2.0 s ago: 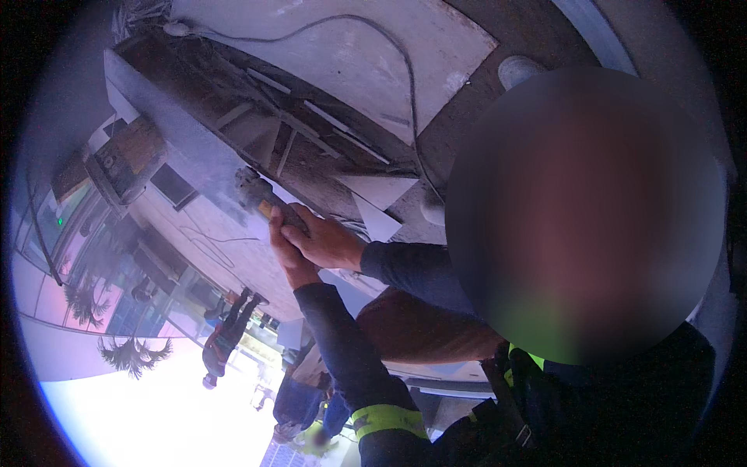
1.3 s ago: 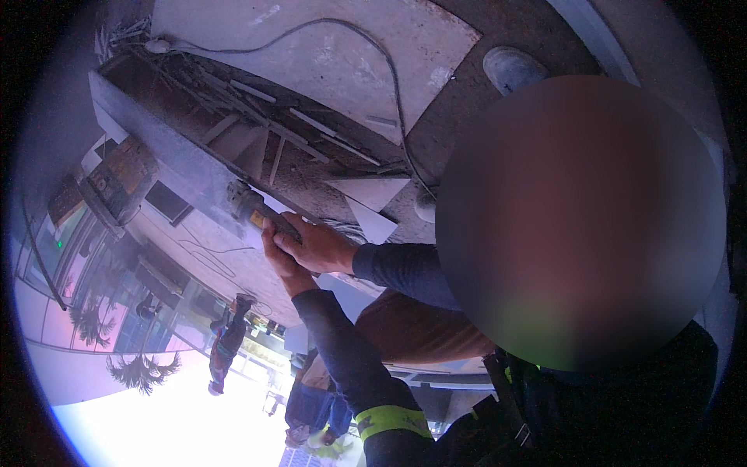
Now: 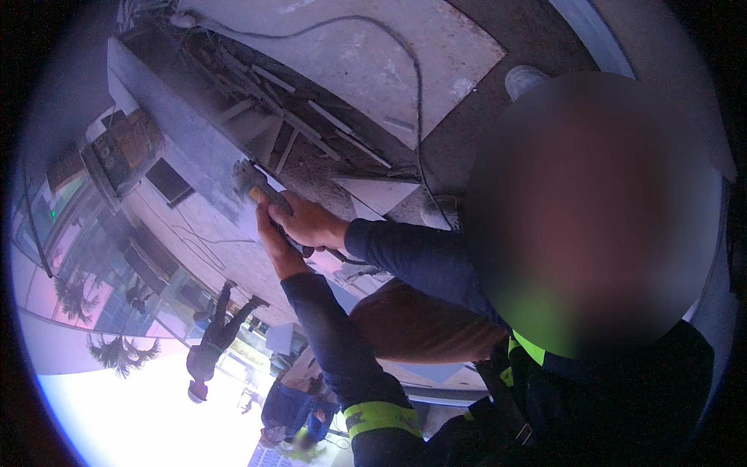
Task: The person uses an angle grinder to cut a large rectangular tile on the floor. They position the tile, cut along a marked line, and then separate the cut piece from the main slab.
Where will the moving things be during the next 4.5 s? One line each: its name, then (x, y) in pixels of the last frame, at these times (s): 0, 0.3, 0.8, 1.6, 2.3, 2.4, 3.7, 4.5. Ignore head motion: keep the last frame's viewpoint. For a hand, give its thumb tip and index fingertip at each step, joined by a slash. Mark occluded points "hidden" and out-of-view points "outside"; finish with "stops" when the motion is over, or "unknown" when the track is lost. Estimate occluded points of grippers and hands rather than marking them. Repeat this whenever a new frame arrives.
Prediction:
left hand: (259, 199)/(277, 193) (261, 199)/(278, 194) (261, 202)/(279, 197) (265, 208)/(279, 204) (263, 214)/(284, 209) (263, 212)/(284, 208) (268, 215)/(289, 210) (262, 205)/(285, 201)
right hand: (272, 206)/(279, 203) (276, 209)/(284, 206) (273, 211)/(282, 207) (278, 217)/(286, 213) (280, 223)/(287, 210) (280, 223)/(288, 210) (286, 228)/(293, 217) (278, 217)/(284, 206)

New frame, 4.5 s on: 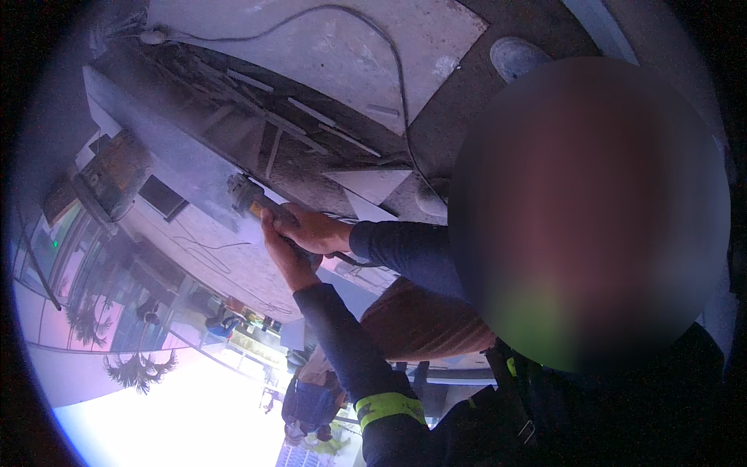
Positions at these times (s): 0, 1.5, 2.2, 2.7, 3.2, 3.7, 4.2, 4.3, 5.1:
grey corded angle grinder: (265, 208) (267, 209) (273, 215) (269, 210) (279, 218) (275, 214) (272, 211) (274, 212) (278, 216)
left hand: (259, 213)/(283, 206) (264, 216)/(285, 209) (270, 223)/(291, 218) (265, 215)/(286, 210) (280, 228)/(299, 223) (274, 222)/(293, 216) (270, 217)/(293, 213) (273, 219)/(295, 215) (278, 223)/(299, 216)
right hand: (278, 224)/(283, 210) (281, 225)/(285, 212) (289, 233)/(293, 223) (282, 226)/(286, 213) (295, 238)/(298, 227) (288, 231)/(291, 218) (285, 226)/(288, 218) (289, 229)/(292, 220) (291, 233)/(293, 215)

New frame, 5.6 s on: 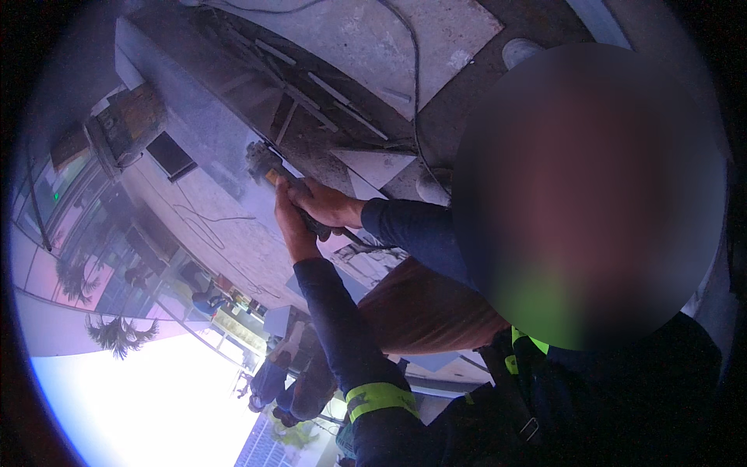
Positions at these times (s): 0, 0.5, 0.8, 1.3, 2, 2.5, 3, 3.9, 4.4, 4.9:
grey corded angle grinder: (280, 176) (290, 186) (288, 184) (283, 178) (294, 190) (296, 193) (287, 184) (304, 199) (306, 202) (292, 188)
left hand: (281, 182)/(302, 182) (291, 193)/(308, 190) (287, 189)/(305, 187) (282, 185)/(304, 184) (293, 198)/(312, 196) (296, 202)/(313, 201) (286, 191)/(305, 191) (301, 205)/(320, 203) (304, 208)/(323, 205) (290, 194)/(309, 190)
right hand: (290, 190)/(295, 187) (304, 204)/(307, 195) (300, 200)/(303, 193) (294, 194)/(297, 190) (308, 209)/(311, 201) (311, 213)/(314, 206) (300, 201)/(306, 197) (319, 218)/(323, 212) (321, 221)/(324, 215) (303, 205)/(310, 197)

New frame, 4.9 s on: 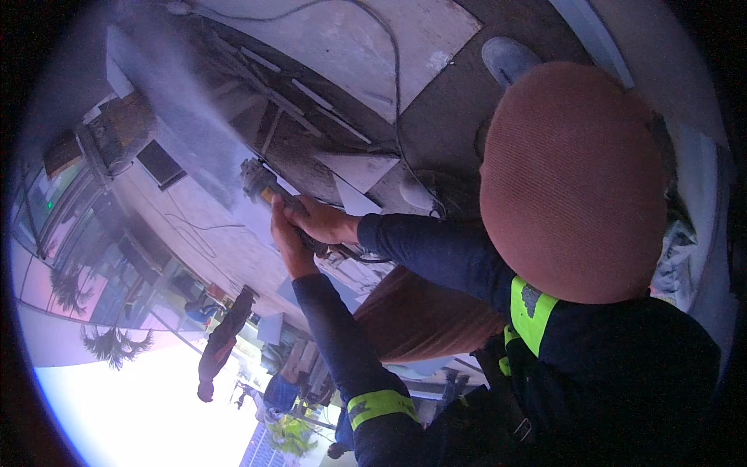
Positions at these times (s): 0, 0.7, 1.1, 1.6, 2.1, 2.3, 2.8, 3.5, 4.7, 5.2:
right hand: (286, 210)/(294, 202) (280, 204)/(287, 208) (287, 215)/(294, 209) (285, 212)/(292, 209) (279, 204)/(290, 208) (283, 208)/(289, 212) (291, 218)/(300, 216) (283, 208)/(291, 212) (287, 216)/(297, 213) (293, 218)/(300, 217)

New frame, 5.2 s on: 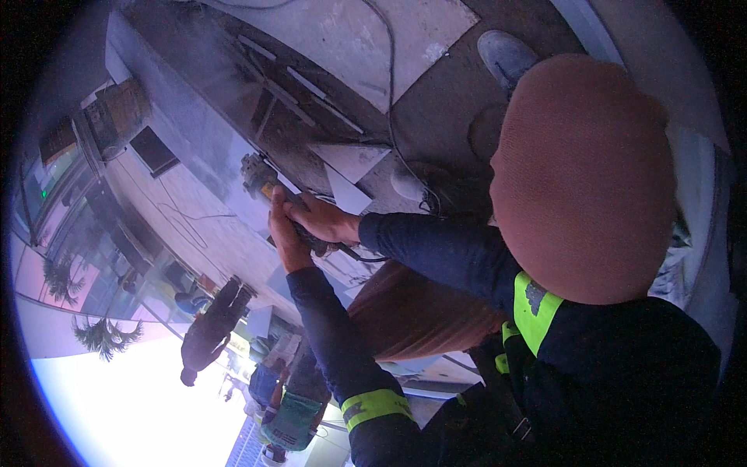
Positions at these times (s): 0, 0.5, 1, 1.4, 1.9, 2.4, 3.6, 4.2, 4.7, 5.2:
grey corded angle grinder: (275, 190) (276, 195) (272, 186) (276, 190) (281, 196) (274, 188) (285, 205) (276, 190) (287, 200) (282, 197)
left hand: (273, 192)/(287, 191) (274, 196)/(290, 195) (268, 187)/(285, 187) (276, 189)/(291, 189) (281, 196)/(298, 195) (272, 189)/(287, 190) (283, 203)/(299, 203) (274, 191)/(290, 190) (285, 199)/(301, 197) (279, 196)/(296, 195)
right hand: (284, 205)/(292, 206) (287, 207)/(295, 207) (277, 201)/(288, 199) (284, 204)/(291, 207) (290, 210)/(295, 210) (284, 203)/(293, 202) (295, 217)/(299, 218) (282, 204)/(288, 209) (298, 213)/(305, 216) (291, 210)/(297, 216)

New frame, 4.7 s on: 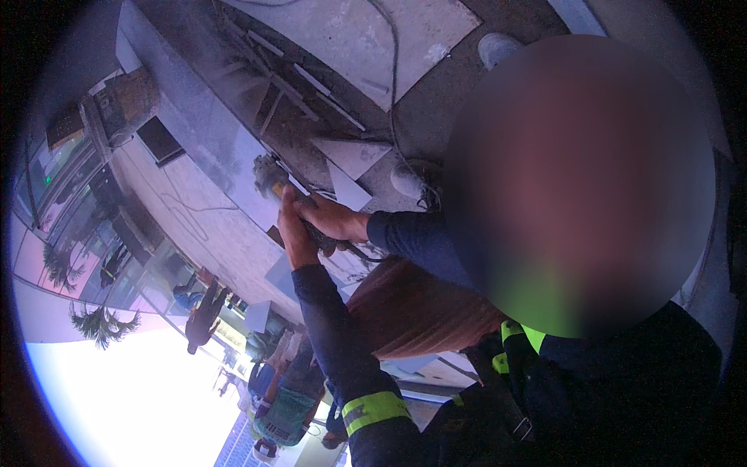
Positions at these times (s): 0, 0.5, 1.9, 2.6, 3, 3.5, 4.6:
grey corded angle grinder: (286, 190) (282, 187) (264, 169) (247, 156) (242, 152) (236, 146) (272, 183)
left hand: (284, 189)/(300, 189) (279, 186)/(295, 186) (262, 165)/(279, 167) (240, 150)/(256, 151) (234, 152)/(252, 155) (224, 147)/(244, 149) (264, 183)/(279, 181)
right hand: (295, 203)/(303, 208) (289, 200)/(295, 206) (266, 181)/(279, 189) (243, 162)/(264, 172) (239, 157)/(259, 170) (234, 153)/(255, 169) (270, 192)/(290, 200)

